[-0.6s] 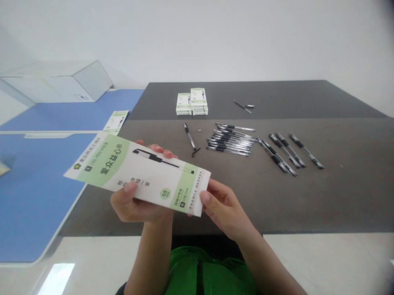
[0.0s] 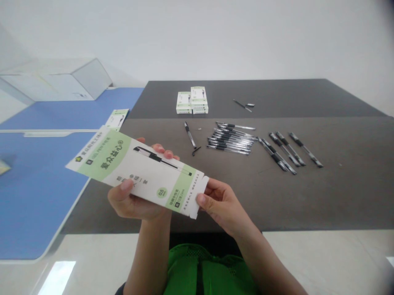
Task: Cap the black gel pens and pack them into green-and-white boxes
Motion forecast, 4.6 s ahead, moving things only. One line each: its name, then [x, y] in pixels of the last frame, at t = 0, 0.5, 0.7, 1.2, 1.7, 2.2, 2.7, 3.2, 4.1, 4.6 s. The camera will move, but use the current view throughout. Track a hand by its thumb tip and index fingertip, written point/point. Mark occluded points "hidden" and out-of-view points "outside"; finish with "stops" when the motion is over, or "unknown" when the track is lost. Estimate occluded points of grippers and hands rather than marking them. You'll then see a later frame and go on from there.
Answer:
green-and-white pen box: [145, 175] [132, 183] [134, 186] [115, 192] [123, 163] [196, 190] [194, 188] [188, 181] [182, 181] [172, 191]
left hand: [136, 178]/[144, 145] [156, 195]/[146, 152] [163, 197]/[141, 159] [135, 197]/[117, 158] [166, 185]/[146, 149] [198, 197]/[191, 159] [200, 200]/[198, 159] [197, 196]/[185, 153] [199, 199]/[182, 157] [185, 199]/[171, 168]
right hand: [196, 197]/[187, 187] [192, 187]/[192, 176] [205, 178]/[191, 166] [199, 203]/[190, 182] [220, 193]/[220, 176] [217, 176]/[206, 164] [205, 161]/[180, 163] [211, 169]/[212, 148] [213, 219]/[187, 196] [175, 170]/[161, 161]

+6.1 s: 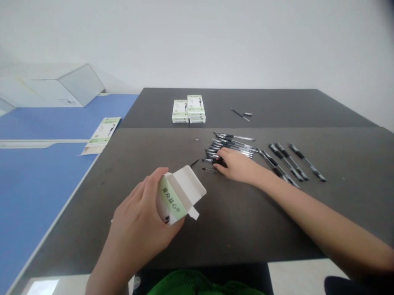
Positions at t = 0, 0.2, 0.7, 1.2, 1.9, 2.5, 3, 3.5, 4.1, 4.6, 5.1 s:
green-and-white pen box: [167, 201] [169, 198] [145, 202] [139, 212] [139, 212] [139, 212] [139, 212] [139, 212] [151, 198] [178, 186] [188, 181]
black gel pen: [220, 162] [222, 165] [226, 177] [235, 201] [214, 209] [211, 220] [217, 228] [246, 166] [227, 160] hidden hidden
clear pen cap with black clip: [208, 170] [208, 170] [209, 171] [202, 195] [184, 203] [198, 215] [207, 225] [236, 155] [214, 155] hidden hidden
black gel pen: hidden hidden hidden [226, 168] [226, 168] [226, 168] [226, 168] [226, 168] [221, 162] hidden hidden
left hand: [175, 210]/[168, 172] [178, 203]/[169, 171] [173, 206]/[164, 170] [209, 199]/[217, 203] [178, 200]/[185, 199] [196, 208]/[202, 218] [206, 204]/[205, 225] [172, 185]/[159, 147] [160, 207]/[150, 183] [193, 195]/[159, 168] [196, 192]/[170, 171]
right hand: [216, 165]/[218, 162] [217, 163]/[218, 163] [212, 171]/[213, 165] [210, 200]/[213, 214] [219, 220]/[205, 219] [215, 226]/[209, 232] [218, 232]/[219, 246] [240, 172]/[241, 176] [222, 163]/[223, 165] unknown

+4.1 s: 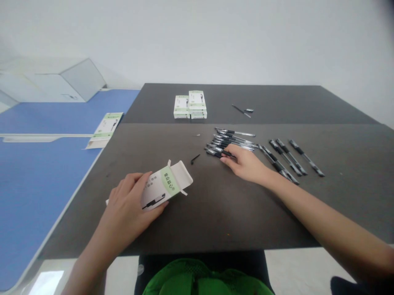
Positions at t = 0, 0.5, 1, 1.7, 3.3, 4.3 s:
green-and-white pen box: [154, 190] [181, 178] [190, 173] [194, 181] [172, 195] [192, 212]
black gel pen: [228, 154] [249, 47] hidden [231, 94] hidden hidden
clear pen cap with black clip: [215, 149] hidden hidden [267, 32] hidden hidden
black gel pen: [222, 156] hidden hidden [207, 81] hidden hidden
pair of black gel pens: hidden hidden hidden hidden [230, 154] [298, 117]
left hand: [163, 198]/[153, 175] [194, 186]/[162, 160] [198, 184]/[172, 163] [195, 186]/[186, 175] [171, 195]/[166, 179] [190, 223]/[188, 200]

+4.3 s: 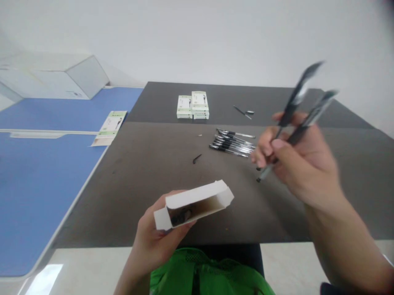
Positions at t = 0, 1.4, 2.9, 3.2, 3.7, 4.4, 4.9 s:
green-and-white pen box: [194, 208] [182, 199] [192, 206] [179, 202] [176, 198] [184, 201] [196, 207]
pair of black gel pens: [231, 149] [228, 147] [193, 193] hidden hidden hidden hidden
left hand: [192, 218]/[190, 197] [186, 200]/[178, 191] [198, 211]/[191, 196] [183, 206]/[173, 194] [181, 199]/[171, 194] [188, 203]/[181, 188] [202, 211]/[194, 192]
right hand: [266, 145]/[271, 131] [230, 151]/[230, 149] [201, 190]/[180, 200] [245, 152]/[240, 150] [236, 146]/[231, 142] [239, 140]/[235, 139] [202, 172]/[227, 92]

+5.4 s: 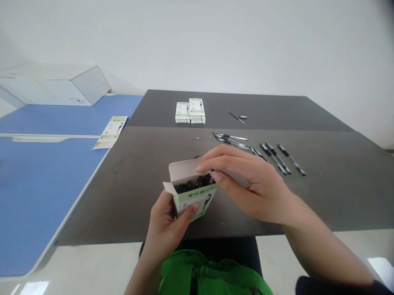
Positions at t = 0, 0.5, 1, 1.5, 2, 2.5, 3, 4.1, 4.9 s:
green-and-white pen box: [194, 197] [190, 194] [189, 202] [180, 194] [182, 197] [185, 206] [180, 203] [179, 195] [174, 194]
black gel pen: [228, 158] [228, 158] [227, 160] [230, 140] [241, 129] [195, 153] [184, 186] hidden hidden
black gel pen: [231, 142] [231, 142] [231, 142] [229, 135] [237, 128] [213, 147] [187, 184] hidden hidden
black gel pen: [230, 136] [230, 136] [230, 136] [230, 136] [230, 136] [230, 136] [230, 136] [228, 135] [249, 136]
left hand: [199, 202]/[193, 188] [199, 199]/[193, 192] [195, 205]/[186, 192] [191, 202]/[187, 172] [196, 223]/[196, 179] [195, 248]/[201, 186] [187, 230]/[195, 178] [175, 227]/[189, 178] [168, 217]/[188, 172]
right hand: [215, 175]/[192, 176] [207, 236]/[181, 154] [224, 162]/[222, 157] [226, 141]/[229, 139] [234, 132]/[230, 128] [189, 162]/[192, 107] [193, 189]/[168, 180] [228, 141]/[223, 141] [243, 143]/[243, 145]

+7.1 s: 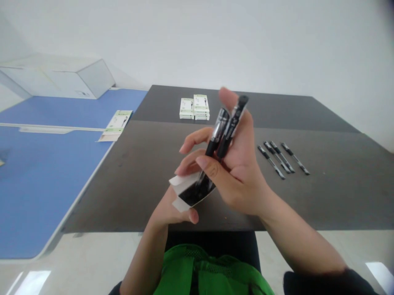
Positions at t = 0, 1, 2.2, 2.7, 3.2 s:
green-and-white pen box: [193, 192] [194, 181] stops
black gel pen: [225, 143] hidden [206, 161] [204, 174] hidden
left hand: [200, 223]/[199, 159] [182, 195]/[202, 171] [197, 194]/[203, 179] [199, 199]/[202, 185] [199, 197]/[201, 182]

